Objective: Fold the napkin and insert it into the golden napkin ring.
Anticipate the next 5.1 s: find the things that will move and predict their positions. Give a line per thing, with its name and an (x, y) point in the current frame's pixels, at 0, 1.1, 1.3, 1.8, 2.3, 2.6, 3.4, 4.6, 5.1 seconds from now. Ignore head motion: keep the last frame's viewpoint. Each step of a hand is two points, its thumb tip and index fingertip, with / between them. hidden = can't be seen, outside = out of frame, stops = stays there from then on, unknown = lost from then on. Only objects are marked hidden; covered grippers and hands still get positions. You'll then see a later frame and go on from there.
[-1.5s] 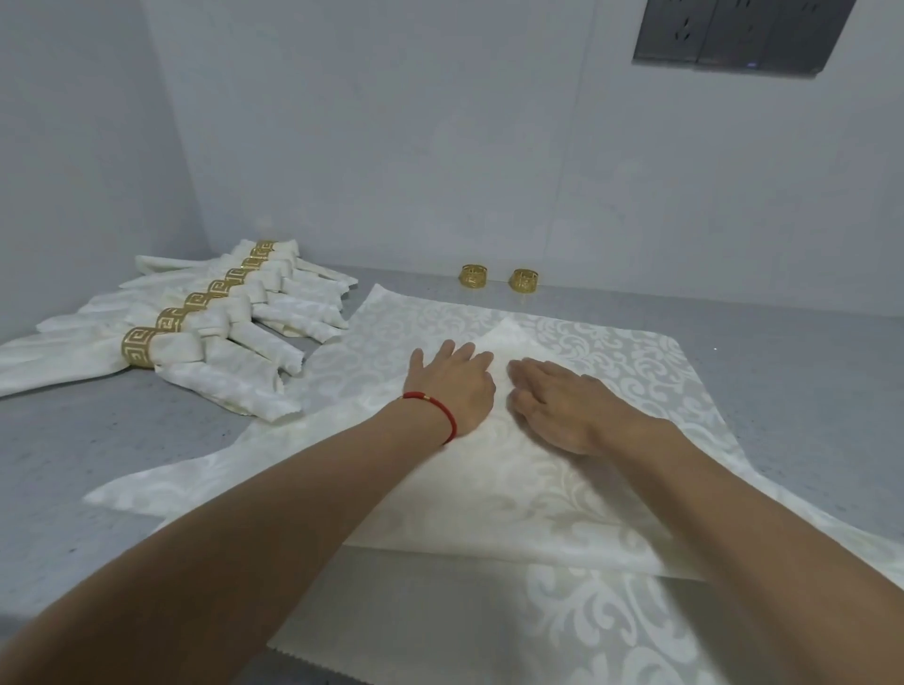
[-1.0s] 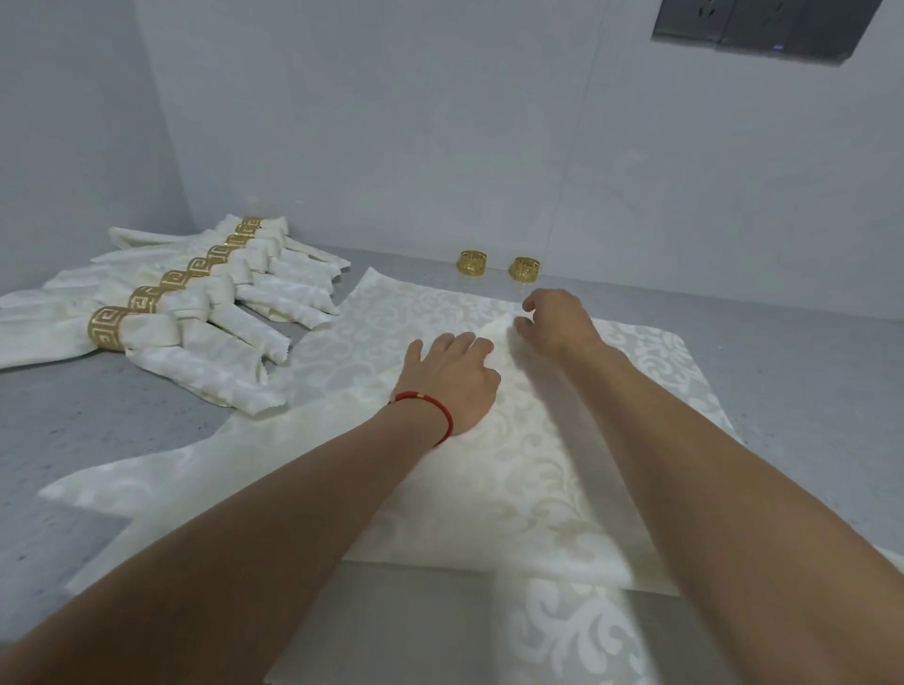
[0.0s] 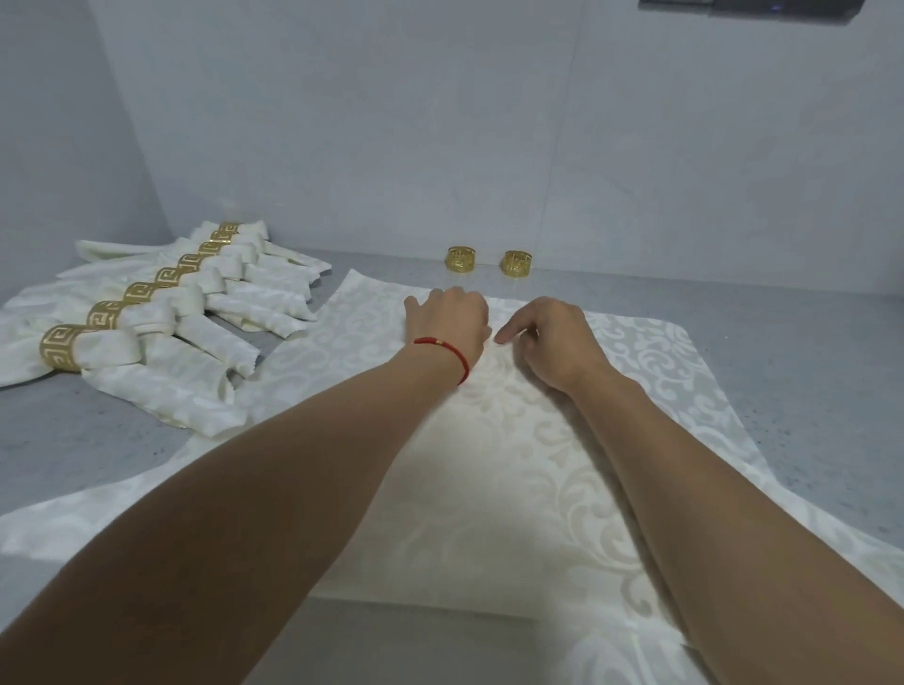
cream damask napkin: (487, 473) (487, 479) (486, 480) (488, 480) (492, 478) (491, 478) (488, 483) (486, 494) (488, 493)
left hand: (480, 321)/(479, 324) (465, 328)/(479, 343) (467, 329)/(475, 345) (466, 326)/(487, 333) (454, 343)/(477, 351) (455, 348)/(460, 348) (452, 353)/(464, 367) (436, 383)/(459, 392) (448, 385)/(451, 382)
right hand: (541, 334)/(501, 333) (523, 336)/(512, 338) (522, 335)/(511, 341) (517, 340)/(510, 345) (532, 351)/(510, 354) (530, 357)/(523, 363) (533, 366)/(525, 368) (542, 406)/(531, 396) (535, 401)/(538, 396)

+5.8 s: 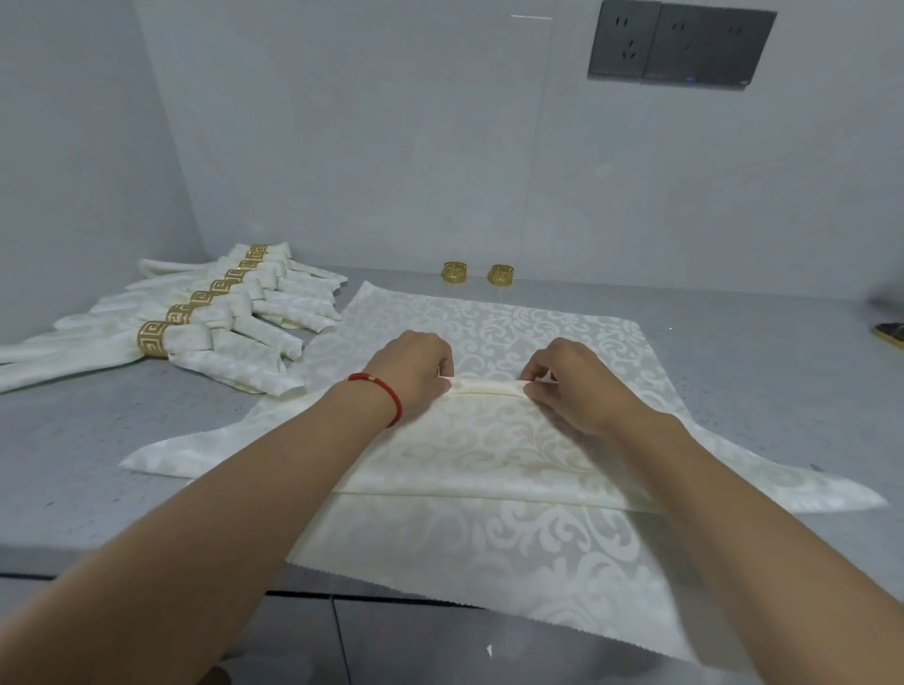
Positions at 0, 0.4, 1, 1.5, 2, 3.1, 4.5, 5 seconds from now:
cream damask napkin: (487, 438) (488, 443) (492, 447) (493, 448) (491, 453) (493, 477) (442, 491) (440, 495)
left hand: (444, 376)/(448, 377) (424, 383)/(437, 397) (425, 389)/(451, 389) (438, 398)/(438, 404) (436, 412)/(445, 408) (427, 444)/(426, 458) (406, 470)/(433, 477) (422, 478)/(399, 474)
right hand: (528, 381)/(525, 381) (537, 395)/(533, 401) (541, 421)/(543, 407) (545, 404)/(545, 410) (549, 419)/(537, 418) (573, 462)/(558, 470) (448, 466)/(454, 415) (449, 474)/(456, 417)

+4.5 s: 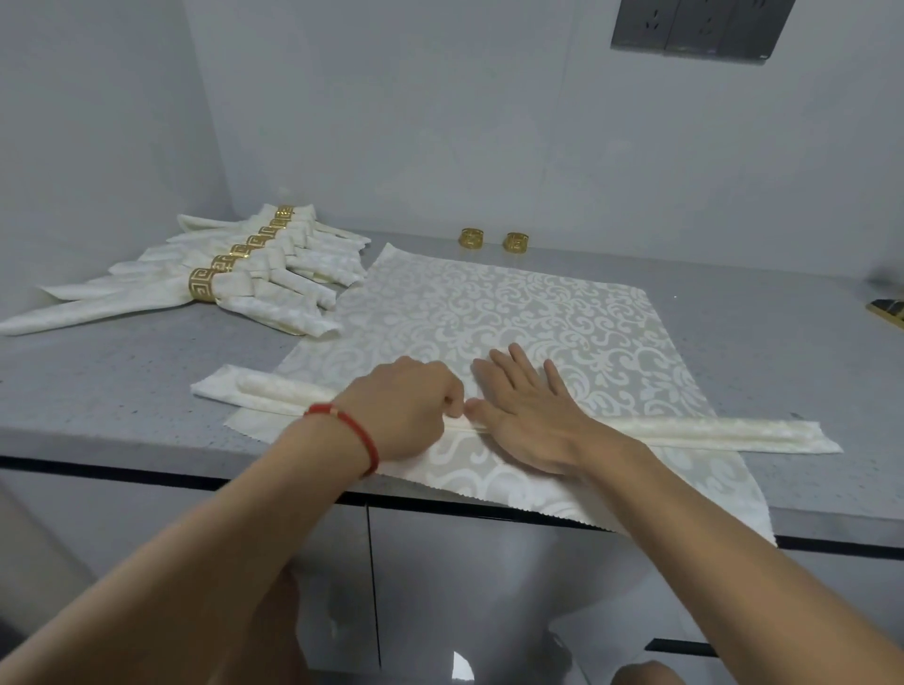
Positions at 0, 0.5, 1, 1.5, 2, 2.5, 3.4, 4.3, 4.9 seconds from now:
cream damask napkin: (466, 418) (464, 422) (580, 428) (557, 428) (508, 401) (505, 399) (480, 378) (482, 358) (494, 361)
left hand: (437, 396)/(460, 405) (450, 405)/(429, 402) (460, 415)/(465, 432) (483, 396)/(469, 402) (448, 388)/(429, 388) (447, 389)/(427, 383) (471, 374)/(436, 371) (455, 345)/(458, 357) (479, 364)/(472, 353)
right hand: (472, 397)/(476, 359) (472, 405)/(477, 361) (462, 402)/(474, 356) (564, 389)/(553, 402) (517, 383)/(533, 376) (549, 393)/(521, 395) (500, 369)/(518, 369) (486, 364)/(475, 338) (493, 356)/(478, 351)

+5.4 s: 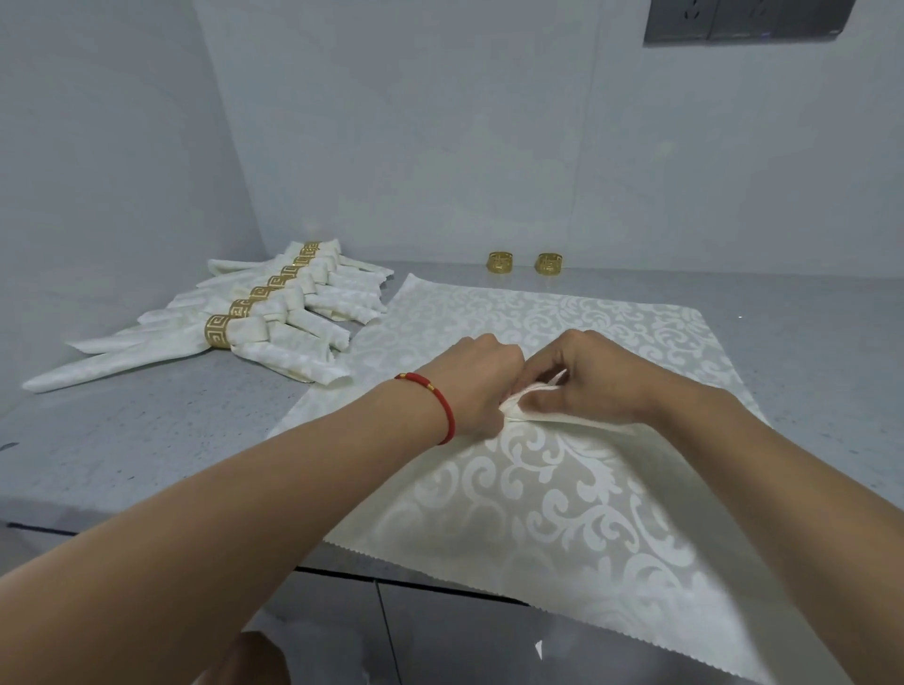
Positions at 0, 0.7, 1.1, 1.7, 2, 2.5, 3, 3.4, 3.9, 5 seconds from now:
cream damask napkin: (520, 405) (461, 318) (458, 309) (459, 298) (464, 298) (473, 303) (479, 309) (485, 311) (501, 315) (505, 314)
golden napkin ring: (548, 264) (548, 264) (545, 261) (593, 254) (598, 290) (570, 300) (544, 316) (549, 318) (526, 318) (533, 315)
left hand: (493, 399)/(500, 392) (438, 318)/(438, 317) (440, 316)/(433, 312) (431, 318)/(429, 312) (430, 323)/(427, 317) (445, 319)/(438, 316) (445, 325)/(444, 319) (446, 327)/(447, 322) (465, 335)/(470, 330) (468, 319)/(471, 322)
right hand: (527, 399)/(500, 396) (582, 275)/(572, 277) (554, 264)/(554, 245) (601, 256)/(597, 260) (604, 290)/(613, 288) (575, 306)/(574, 279) (545, 340)/(555, 304) (549, 343)/(564, 312) (528, 331)/(543, 308) (541, 316)/(536, 320)

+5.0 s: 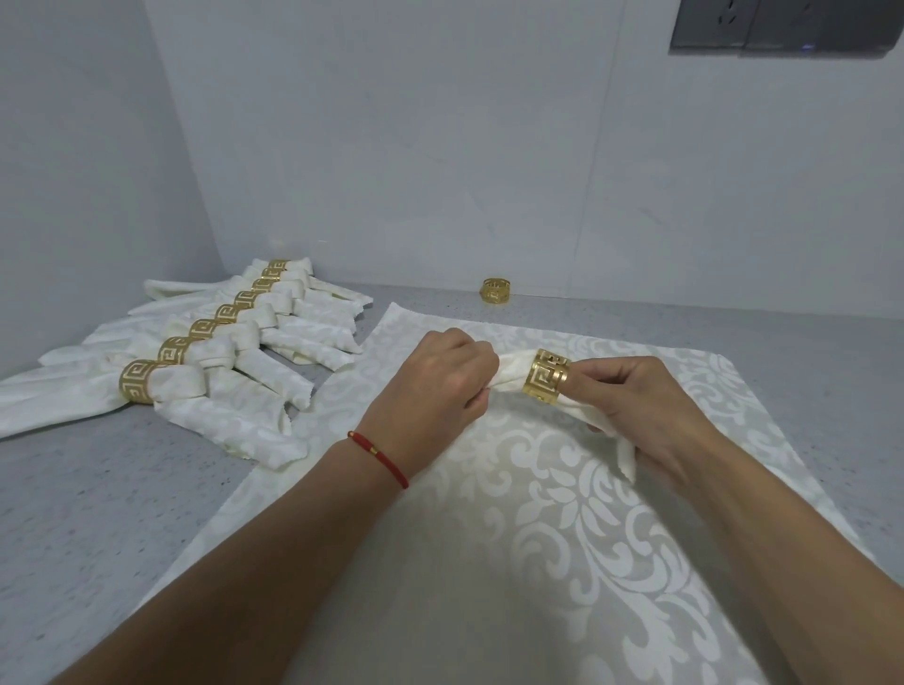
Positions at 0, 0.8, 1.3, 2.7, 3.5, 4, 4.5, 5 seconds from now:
cream damask napkin: (511, 373) (517, 381) (515, 394) (420, 545) (417, 533) (367, 508) (6, 488) (87, 423)
golden napkin ring: (547, 376) (547, 386) (530, 390) (448, 549) (455, 535) (394, 509) (11, 489) (95, 421)
left hand: (464, 376)/(469, 385) (476, 382)/(481, 389) (548, 402)/(545, 367) (411, 583)/(428, 511) (416, 538)/(419, 516) (343, 497)/(335, 530) outside (56, 400)/(64, 401)
right hand: (557, 377)/(550, 381) (546, 385)/(546, 391) (540, 393)/(544, 392) (509, 532)/(549, 552) (447, 550)/(448, 471) (434, 487)/(432, 453) (81, 477)/(128, 487) (146, 398)/(178, 391)

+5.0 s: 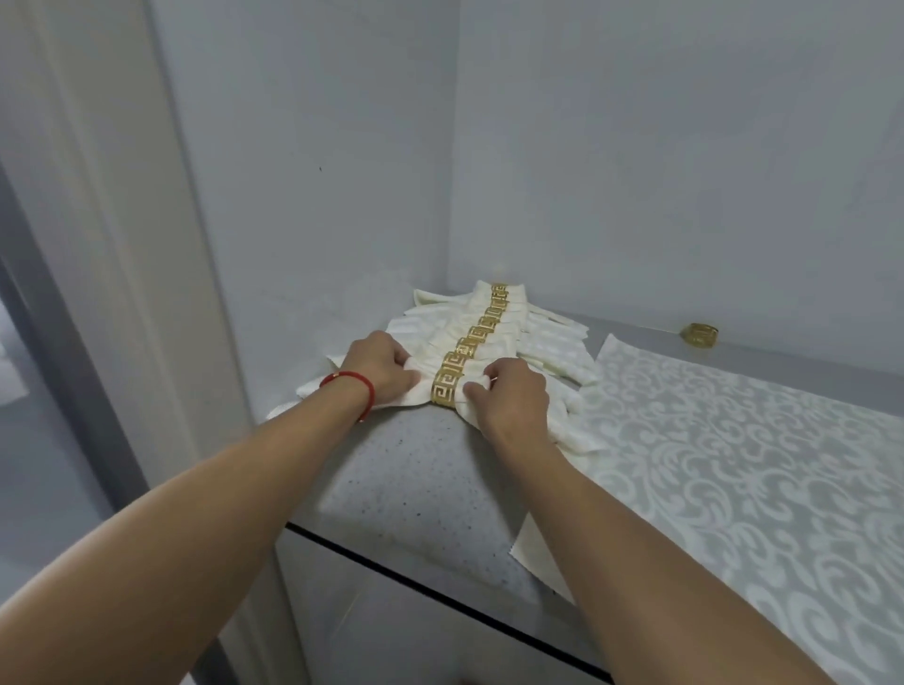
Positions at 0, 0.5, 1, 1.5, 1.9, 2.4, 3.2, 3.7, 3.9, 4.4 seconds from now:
cream damask napkin: (756, 494) (756, 494) outside (902, 571) outside outside (792, 572) (803, 569) (803, 569) (784, 563)
left hand: (416, 371)/(416, 373) (663, 486)/(664, 469) (845, 553)/(835, 514) (753, 523)/(750, 497) outside outside (746, 457)/(717, 446) (782, 447)/(768, 437) (779, 445)/(763, 437) (770, 437)/(757, 427)
right hand: (474, 381)/(486, 380) (715, 408)/(710, 406) outside outside outside outside (854, 460)/(851, 430) (848, 475)/(834, 470) (844, 463)/(827, 457) (825, 418)/(813, 410)

